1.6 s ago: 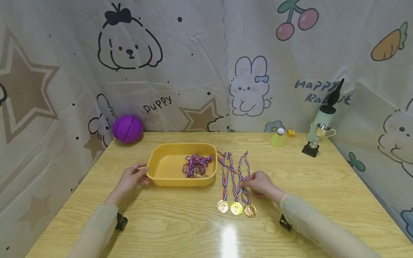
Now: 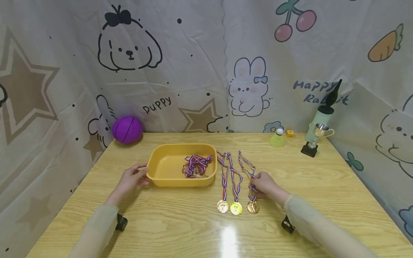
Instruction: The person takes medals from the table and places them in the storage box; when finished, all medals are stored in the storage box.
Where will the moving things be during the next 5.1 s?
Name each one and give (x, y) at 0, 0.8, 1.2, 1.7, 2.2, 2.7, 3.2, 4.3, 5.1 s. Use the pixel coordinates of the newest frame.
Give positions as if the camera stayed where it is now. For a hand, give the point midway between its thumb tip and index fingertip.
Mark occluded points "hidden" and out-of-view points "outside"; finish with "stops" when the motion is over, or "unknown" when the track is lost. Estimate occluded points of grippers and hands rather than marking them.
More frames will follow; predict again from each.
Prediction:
bronze medal with striped ribbon: (253, 207) (255, 205) (254, 204) (253, 202) (253, 193) (250, 182) (235, 171) (200, 171) (197, 167)
right hand: (250, 183) (249, 180) (249, 177) (250, 175) (252, 169) (251, 158) (236, 145) (201, 147) (197, 142)

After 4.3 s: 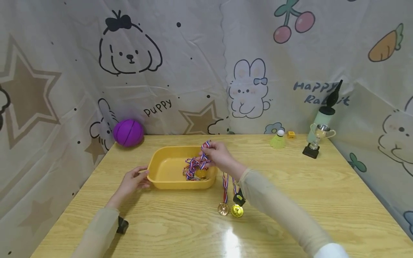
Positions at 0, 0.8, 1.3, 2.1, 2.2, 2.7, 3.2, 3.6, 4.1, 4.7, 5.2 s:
right hand: (202, 149) (197, 144) (199, 151) (199, 155) (199, 156) (199, 157) (205, 155) (227, 156) (240, 169) (240, 176) (238, 177)

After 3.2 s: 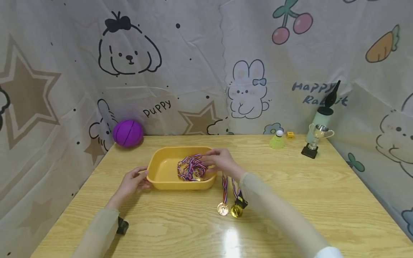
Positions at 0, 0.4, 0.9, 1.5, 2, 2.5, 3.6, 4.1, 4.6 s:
right hand: (204, 156) (226, 156) (240, 169) (240, 176) (237, 177) (235, 179) (237, 182) stops

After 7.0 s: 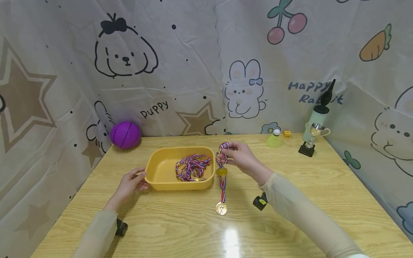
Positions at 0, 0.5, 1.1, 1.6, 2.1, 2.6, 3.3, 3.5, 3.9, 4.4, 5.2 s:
gold medal with striped ribbon: (221, 172) (200, 169) (177, 174) (177, 179) stops
right hand: (221, 150) (200, 145) (179, 151) (179, 157) (174, 163) (177, 164) (195, 156) (203, 153) (222, 158) (229, 176) (223, 185)

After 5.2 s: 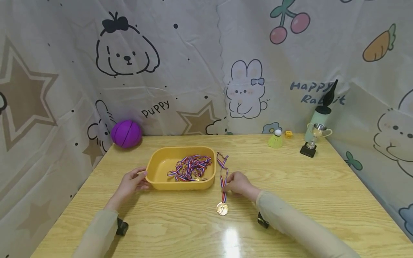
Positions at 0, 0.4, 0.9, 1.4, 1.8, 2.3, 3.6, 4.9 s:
rose-gold medal with striped ribbon: (222, 209) (223, 208) (223, 208) (224, 207) (225, 207) (226, 202) (225, 187) (179, 171)
right hand: (224, 185) (224, 187) (225, 186) (227, 185) (225, 184) (224, 179) (221, 162) (177, 146)

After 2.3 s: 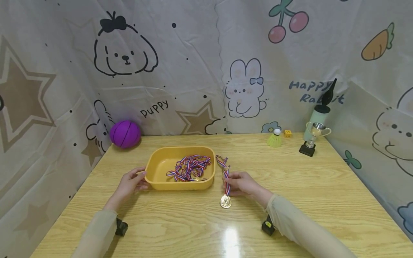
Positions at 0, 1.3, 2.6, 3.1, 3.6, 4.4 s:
rose-gold medal with striped ribbon: (225, 201) (224, 187) (178, 171) (166, 174) (169, 179) (163, 178)
right hand: (223, 179) (220, 162) (176, 146) (169, 152) (170, 159) (173, 162)

